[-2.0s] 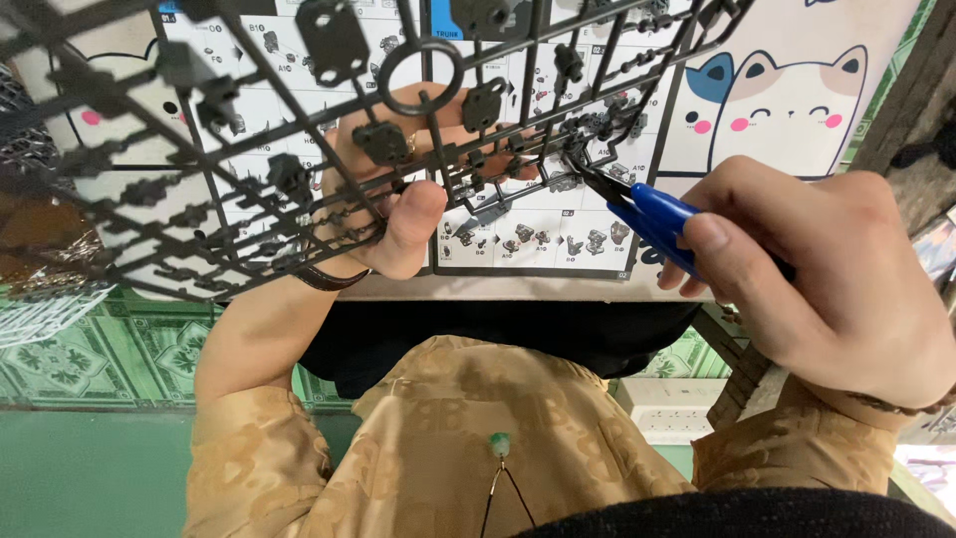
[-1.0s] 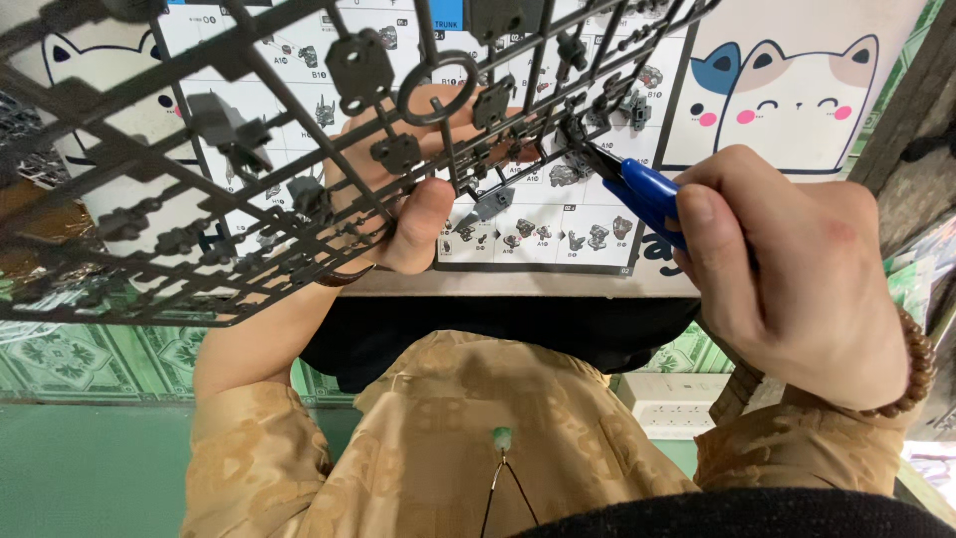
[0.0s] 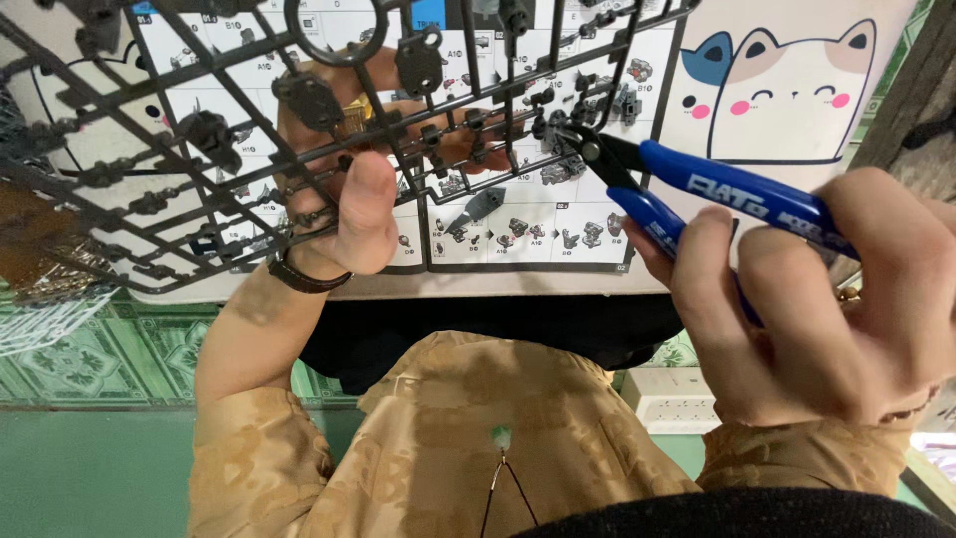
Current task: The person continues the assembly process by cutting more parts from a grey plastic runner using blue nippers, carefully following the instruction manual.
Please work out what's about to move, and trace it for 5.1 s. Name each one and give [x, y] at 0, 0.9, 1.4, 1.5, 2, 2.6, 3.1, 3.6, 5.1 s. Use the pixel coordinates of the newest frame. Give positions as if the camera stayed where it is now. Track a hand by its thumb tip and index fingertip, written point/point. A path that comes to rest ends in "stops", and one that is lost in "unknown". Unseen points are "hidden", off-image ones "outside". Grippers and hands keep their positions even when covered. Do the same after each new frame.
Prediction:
grey plastic parts runner: [306, 97] [312, 102] [329, 100] [326, 95] [357, 67] [362, 54] [345, 52] [361, 70] [438, 74]
blue-handled nippers: [665, 191] [643, 185] [638, 191] [640, 190] [800, 113] [688, 69] [735, 71] [774, 130] [710, 143]
left hand: [325, 145]/[328, 124] [361, 177]/[372, 93] [399, 154]/[390, 79] [407, 146]/[415, 93] [364, 140]/[359, 103] [437, 125]/[547, 95] [428, 125]/[499, 70] [453, 164]/[491, 80] [448, 181]/[464, 84]
right hand: [616, 220]/[713, 222] [654, 236]/[699, 252] [613, 227]/[686, 249] [618, 232]/[701, 242] [775, 221]/[807, 164] [607, 122]/[634, 103] [688, 79]/[667, 89] [753, 218]/[776, 176] [709, 195]/[764, 166]

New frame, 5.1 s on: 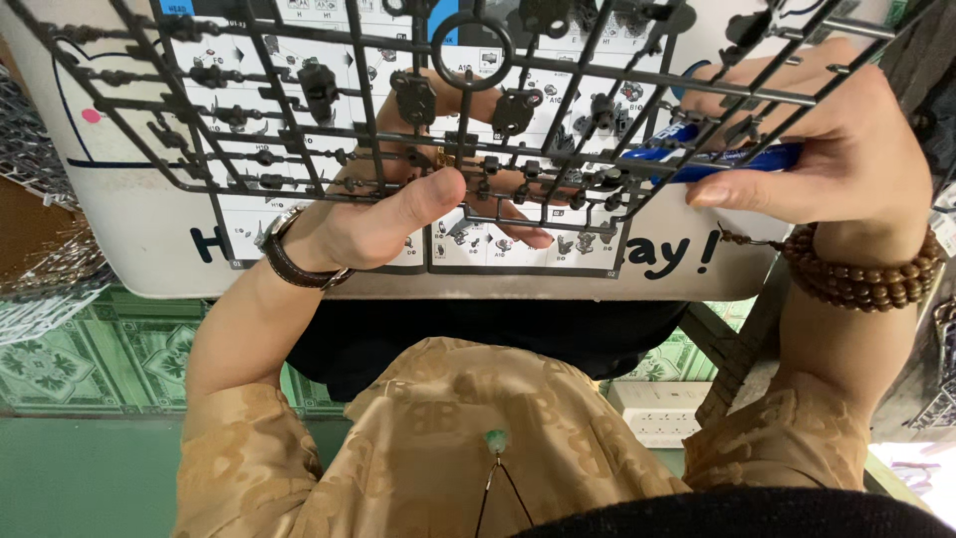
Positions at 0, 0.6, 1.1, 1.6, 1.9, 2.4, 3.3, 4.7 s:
grey plastic parts runner: [456, 87] [454, 83] [448, 77] [444, 75] [446, 78] [455, 76] [465, 83] [375, 58]
blue-handled nippers: [690, 158] [678, 160] [677, 157] [676, 154] [674, 151] [677, 157] [686, 169] [752, 47]
left hand: [458, 183]/[478, 96] [452, 185]/[454, 83] [448, 181]/[444, 74] [444, 179]/[437, 64] [421, 174]/[449, 113] [449, 178]/[460, 78] [449, 176]/[468, 71] [414, 156]/[424, 47]
right hand: [689, 203]/[736, 180] [686, 206]/[701, 182] [686, 203]/[692, 177] [684, 205]/[687, 173] [680, 197]/[703, 180] [676, 209]/[702, 179] [668, 214]/[712, 188] [661, 137]/[656, 113]

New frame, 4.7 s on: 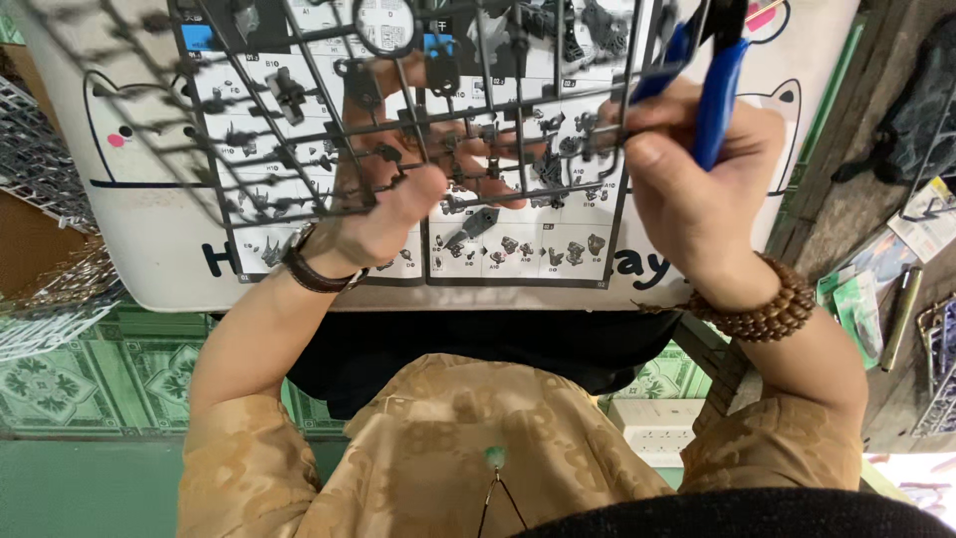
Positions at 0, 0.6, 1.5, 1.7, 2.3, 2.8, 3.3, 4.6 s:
grey plastic parts runner: [376, 82] [320, 87] [305, 85] [293, 87] [298, 91] [307, 94] [314, 94] [335, 95]
blue-handled nippers: [705, 67] [633, 76] [595, 163] [599, 162] [599, 169] [607, 177] [611, 171] [579, 160]
left hand: [412, 169]/[420, 73] [427, 164]/[438, 63] [371, 119]/[443, 78] [407, 165]/[440, 66] [405, 171]/[437, 76] [406, 179]/[446, 85] [411, 177]/[436, 78] [401, 132]/[435, 162]
right hand: [632, 147]/[628, 126] [677, 114]/[623, 137] [603, 184]/[595, 183] [602, 185]/[596, 177] [602, 191]/[596, 173] [601, 198]/[606, 171] [605, 192]/[619, 180] [604, 160]/[555, 122]

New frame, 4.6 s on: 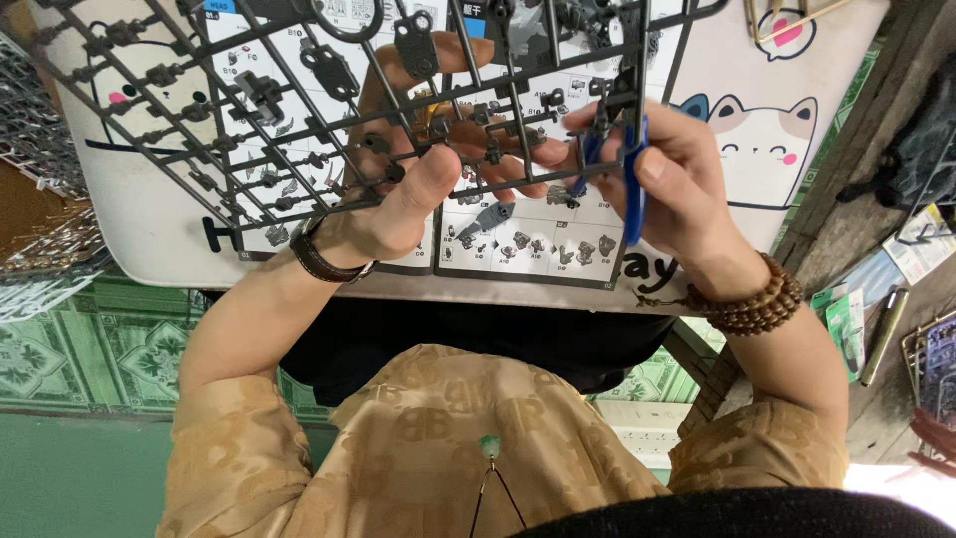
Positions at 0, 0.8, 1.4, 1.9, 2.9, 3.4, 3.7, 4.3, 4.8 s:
grey plastic parts runner: [351, 72] [361, 65] [380, 73] [388, 75] [385, 82] [365, 89] [363, 99] [362, 125] [369, 136]
blue-handled nippers: [615, 157] [622, 155] [564, 180] [592, 145] [609, 175] [614, 177] [614, 184] stops
left hand: [415, 116]/[448, 150] [454, 159]/[490, 103] [474, 182]/[521, 129] [502, 207]/[503, 104] [502, 219]/[524, 150] [423, 184]/[473, 130] [465, 200]/[490, 182] [514, 248]/[496, 137] [513, 249]/[528, 141]
right hand: [644, 159]/[592, 117] [627, 153]/[564, 154] [581, 214]/[558, 153] [609, 157]/[594, 199] [598, 201]/[586, 205] [619, 207]/[598, 215] [620, 212]/[579, 199] [625, 218]/[585, 231] [631, 205]/[603, 244]

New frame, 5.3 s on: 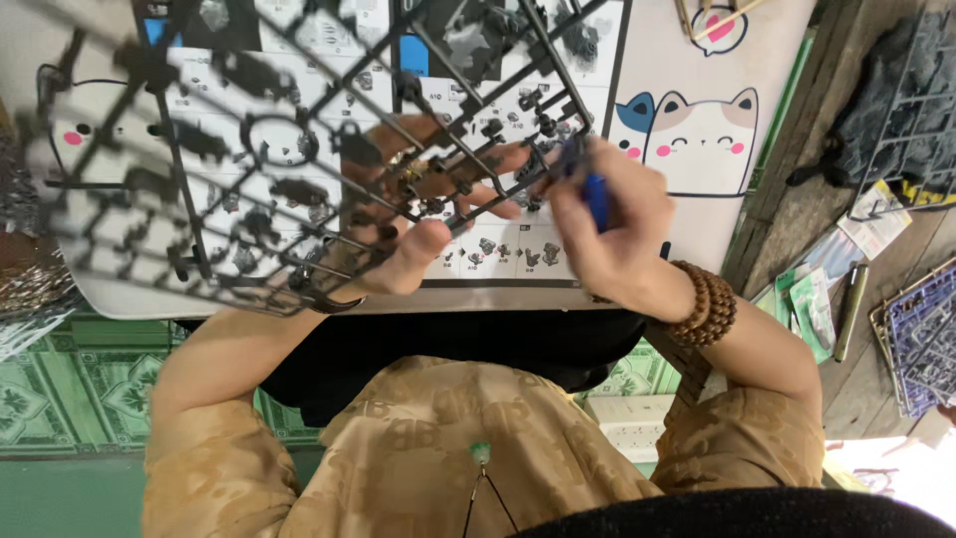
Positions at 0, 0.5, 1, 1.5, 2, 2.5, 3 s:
grey plastic parts runner: [291, 138] [351, 119] [341, 111] [356, 117] [374, 125] [348, 110] [356, 101]
blue-handled nippers: [589, 182] [644, 112] [671, 158] [631, 203] [636, 212] [650, 137] [679, 158]
left hand: [441, 192]/[477, 151] [462, 225]/[488, 141] [424, 217]/[452, 143] [435, 227]/[456, 154] [441, 234]/[455, 158] [422, 215]/[442, 146] [418, 211]/[465, 148]
right hand: [567, 190]/[567, 204] [634, 145]/[602, 150] [655, 185]/[685, 204] [620, 243]/[629, 216] [618, 245]/[633, 221] [625, 173]/[611, 132] [651, 212]/[659, 162]

